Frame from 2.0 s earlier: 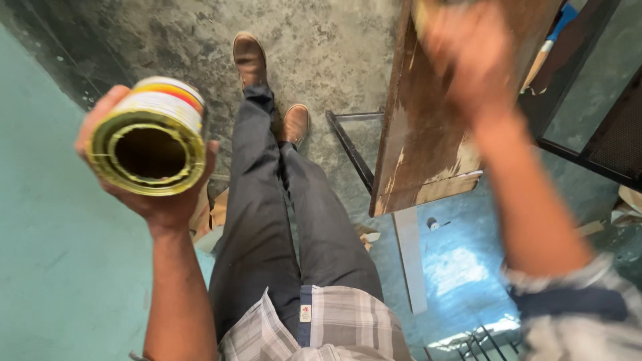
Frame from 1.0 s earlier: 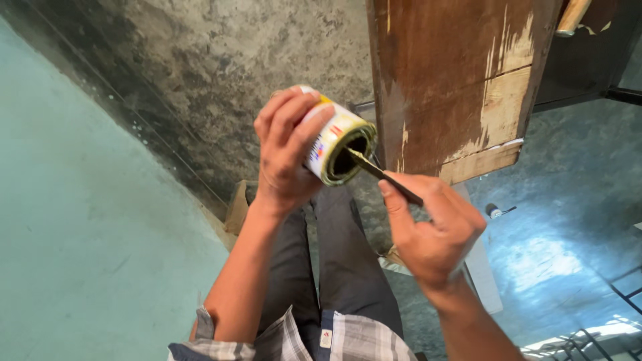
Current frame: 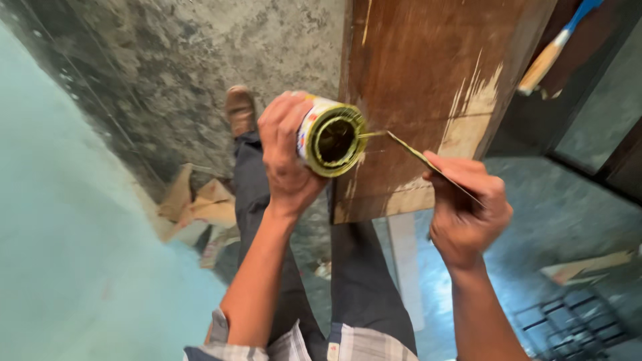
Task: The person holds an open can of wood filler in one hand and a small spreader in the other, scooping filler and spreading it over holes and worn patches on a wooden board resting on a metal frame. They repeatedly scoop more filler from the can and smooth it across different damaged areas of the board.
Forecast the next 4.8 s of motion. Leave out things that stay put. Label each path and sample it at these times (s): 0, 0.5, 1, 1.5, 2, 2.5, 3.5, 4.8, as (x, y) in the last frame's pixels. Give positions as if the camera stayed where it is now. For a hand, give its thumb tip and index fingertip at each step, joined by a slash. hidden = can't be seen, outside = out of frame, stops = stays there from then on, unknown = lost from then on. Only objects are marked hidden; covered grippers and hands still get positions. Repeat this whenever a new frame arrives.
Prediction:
open white and yellow filler can: (327, 134) (322, 166) (271, 210) (242, 250) (238, 257) (234, 259) (255, 258) (329, 213)
small flat brown spreader: (433, 168) (394, 120) (368, 100) (359, 134) (339, 161) (354, 195) hidden (418, 230)
left hand: (344, 139)/(308, 102) (344, 168)/(301, 144) (305, 207)/(247, 195) (276, 242)/(216, 241) (270, 247)/(210, 251) (265, 249)/(206, 251) (285, 251)/(231, 248) (343, 208)/(305, 197)
right hand: (429, 169)/(445, 169) (406, 129)/(397, 123) (404, 130)/(370, 116) (384, 163)/(354, 150) (355, 164)/(338, 163) (376, 211)/(355, 202) (386, 137)/(375, 128) (422, 231)/(426, 234)

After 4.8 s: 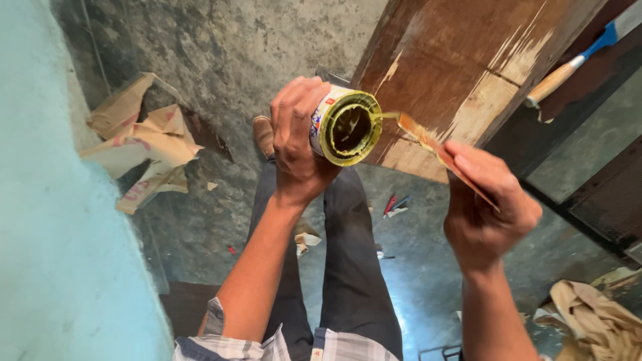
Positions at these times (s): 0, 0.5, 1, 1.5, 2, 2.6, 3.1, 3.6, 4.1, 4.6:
open white and yellow filler can: (339, 124) (335, 118) (331, 130) (339, 130) (338, 118) (273, 128) (206, 204) (189, 233) (178, 252) (177, 256)
small flat brown spreader: (446, 158) (402, 77) (418, 130) (419, 138) (409, 151) (487, 94) (367, 153) (431, 84) (342, 157) (352, 179)
left hand: (352, 130)/(323, 86) (342, 122)/(320, 81) (344, 136)/(320, 95) (359, 132)/(337, 94) (354, 120)/(331, 85) (299, 130)/(255, 103) (247, 199)/(184, 195) (231, 226)/(165, 229) (218, 248)/(159, 247) (216, 251)/(153, 253)
right hand: (449, 163)/(459, 161) (414, 98)/(404, 88) (431, 135)/(424, 122) (430, 145)/(428, 129) (419, 154)/(406, 150) (503, 115)/(490, 98) (383, 168)/(370, 164) (455, 104)/(445, 93) (363, 161)/(335, 157) (375, 184)/(346, 173)

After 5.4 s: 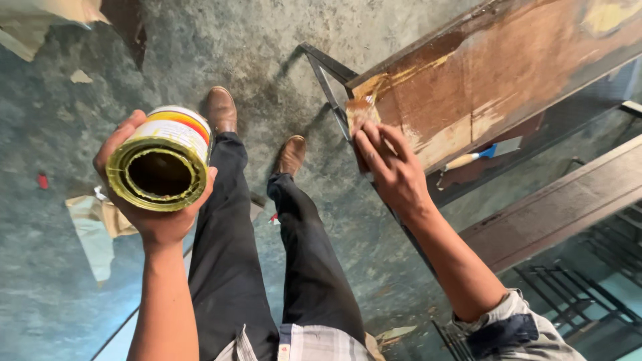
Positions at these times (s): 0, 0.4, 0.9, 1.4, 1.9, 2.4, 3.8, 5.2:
open white and yellow filler can: (162, 159) (161, 184) (161, 196) (170, 192) (165, 192) (166, 194) (252, 251) (225, 275)
small flat brown spreader: (364, 128) (376, 114) (382, 115) (380, 112) (414, 87) (414, 108) (402, 177) hidden
left hand: (214, 171)/(129, 135) (215, 189)/(130, 163) (213, 200)/(131, 175) (219, 196)/(140, 170) (214, 196)/(135, 171) (216, 198)/(136, 172) (285, 244)/(224, 234) (263, 269)/(202, 265)
right hand: (373, 153)/(363, 128) (384, 132)/(373, 120) (380, 125)/(373, 118) (383, 123)/(374, 113) (421, 110)/(418, 86) (411, 123)/(409, 110) (408, 180)/(384, 165) (415, 117)/(388, 114)

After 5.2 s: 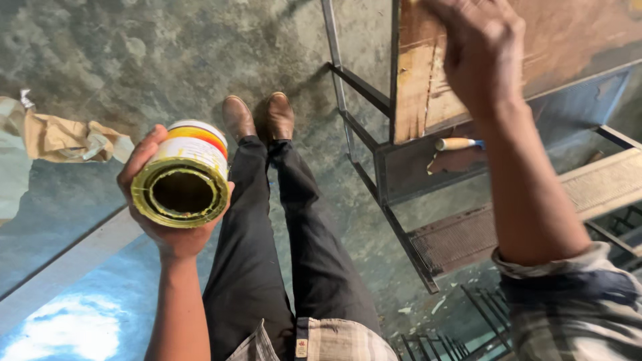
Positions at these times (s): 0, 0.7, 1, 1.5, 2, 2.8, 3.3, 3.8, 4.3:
open white and yellow filler can: (184, 175) (159, 168) (165, 166) (191, 159) (246, 151) (398, 136) (410, 120) (319, 118) (303, 131)
small flat brown spreader: hidden (481, 10) (442, 113) (413, 145) (434, 145) (485, 147) (457, 142) (471, 85) (410, 124)
left hand: (235, 184)/(154, 150) (216, 176)/(127, 144) (222, 174)/(128, 136) (241, 173)/(159, 128) (281, 167)/(228, 120) (404, 144)/(410, 100) (415, 124)/(420, 89) (341, 117)/(300, 91) (330, 133)/(280, 105)
right hand: (451, 37)/(424, 23) (488, 19)/(478, 6) (454, 120)/(433, 93) (420, 161)/(409, 142) (463, 66)/(464, 61) (491, 146)/(501, 142) (462, 145)/(463, 139) (472, 98)/(484, 91) (418, 128)/(420, 118)

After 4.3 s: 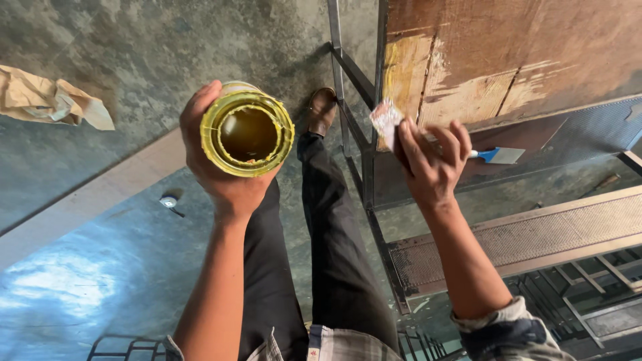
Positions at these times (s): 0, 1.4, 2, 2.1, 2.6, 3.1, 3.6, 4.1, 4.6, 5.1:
open white and yellow filler can: (246, 129) (253, 164) (282, 159) (291, 160) (322, 167) (331, 168) (334, 153) (311, 141) (258, 146) (260, 151)
small flat brown spreader: (393, 130) (405, 103) (395, 151) (402, 172) (406, 219) (406, 202) (394, 193) (461, 168) (405, 169) (407, 160)
left hand: (286, 133)/(213, 94) (287, 171)/(233, 133) (308, 166)/(270, 128) (315, 165)/(281, 126) (338, 172)/(324, 132) (344, 175)/(339, 134) (350, 155)/(335, 119) (328, 146)/(297, 108) (285, 150)/(238, 112) (287, 155)/(241, 117)
right hand: (402, 137)/(404, 125) (422, 119)/(405, 88) (404, 163)/(395, 135) (407, 182)/(401, 155) (410, 217)/(411, 204) (406, 208)/(407, 195) (391, 208)/(384, 210) (439, 178)/(443, 165) (405, 171)/(408, 153) (406, 177)/(396, 150)

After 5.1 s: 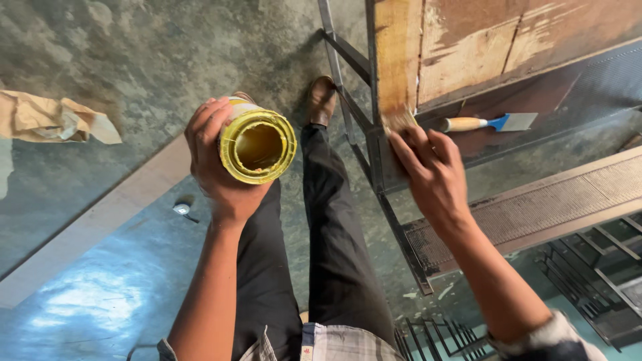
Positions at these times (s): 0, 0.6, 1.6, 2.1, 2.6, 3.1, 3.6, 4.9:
open white and yellow filler can: (253, 140) (256, 140) (278, 137) (325, 135) (335, 146) (350, 113) (333, 108) (261, 135)
small flat brown spreader: (404, 135) (416, 129) (444, 150) (400, 181) (363, 181) (461, 176) (394, 117) (412, 143)
left hand: (281, 143)/(228, 107) (284, 143)/(232, 107) (305, 140)/(263, 100) (344, 143)/(325, 103) (353, 152)/(344, 119) (362, 124)/(346, 76) (347, 114)/(323, 69) (287, 148)/(243, 93)
right hand: (406, 153)/(392, 126) (416, 136)/(408, 118) (451, 158)/(450, 145) (401, 191)/(395, 176) (359, 182)/(362, 158) (456, 182)/(459, 165) (413, 133)/(398, 115) (414, 152)/(412, 132)

